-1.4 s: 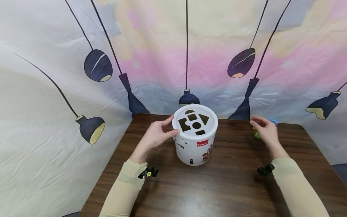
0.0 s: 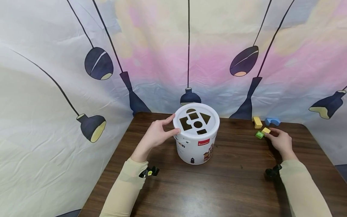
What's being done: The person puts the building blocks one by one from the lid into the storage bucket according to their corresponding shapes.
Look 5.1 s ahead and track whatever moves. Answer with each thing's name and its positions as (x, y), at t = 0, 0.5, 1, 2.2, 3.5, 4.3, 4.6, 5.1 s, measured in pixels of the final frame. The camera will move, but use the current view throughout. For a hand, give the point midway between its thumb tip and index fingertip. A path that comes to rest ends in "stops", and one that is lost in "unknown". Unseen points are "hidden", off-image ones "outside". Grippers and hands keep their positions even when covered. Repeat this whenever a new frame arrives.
yellow cube block: (266, 131) (266, 131) (268, 132) (233, 110) (192, 115) (193, 115) (193, 115) hidden
right hand: (266, 131) (266, 131) (268, 132) (233, 108) (189, 113) stops

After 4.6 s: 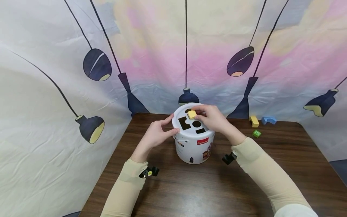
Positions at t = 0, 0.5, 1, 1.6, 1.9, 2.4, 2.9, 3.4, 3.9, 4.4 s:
right hand: (189, 113) (188, 114) (188, 113) (188, 113) (192, 108) (226, 114) (254, 128) (254, 132) stops

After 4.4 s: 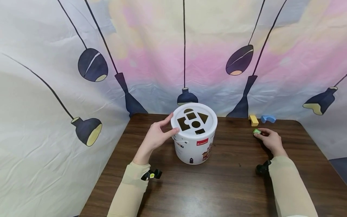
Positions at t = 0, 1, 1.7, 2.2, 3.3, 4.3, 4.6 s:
green rectangular block: (256, 132) (258, 134) (246, 127) (233, 121) (201, 126) hidden hidden
right hand: (254, 131) (253, 132) (241, 126) (230, 122) (199, 128) stops

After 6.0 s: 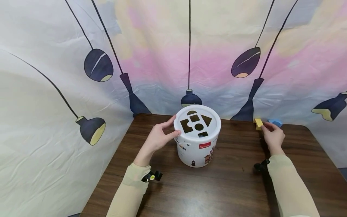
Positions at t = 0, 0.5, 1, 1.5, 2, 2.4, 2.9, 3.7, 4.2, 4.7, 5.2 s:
yellow arch block: (259, 124) (260, 123) (260, 123) (259, 124) (260, 126) (259, 128) (259, 128) (238, 117) (220, 119) (204, 123) (189, 124)
right hand: (260, 124) (259, 125) (260, 125) (259, 126) (258, 128) (257, 130) (257, 129) (237, 118) (222, 119) (206, 124) (190, 128)

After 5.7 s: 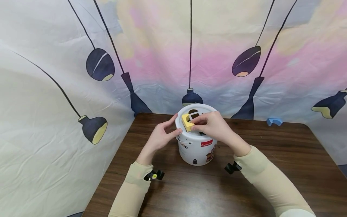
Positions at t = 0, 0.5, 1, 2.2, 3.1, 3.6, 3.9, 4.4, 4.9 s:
right hand: (186, 127) (186, 126) (186, 127) (192, 124) (265, 125) (269, 127) stops

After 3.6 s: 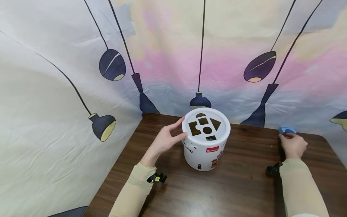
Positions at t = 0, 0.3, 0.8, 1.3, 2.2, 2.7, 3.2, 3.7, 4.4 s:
blue arch block: (287, 130) (288, 130) (287, 129) (286, 130) (284, 131) (282, 134) (274, 136) (266, 135) (246, 127)
right hand: (282, 136) (283, 134) (283, 133) (282, 134) (282, 135) (283, 137) (275, 138) (268, 137) (250, 128)

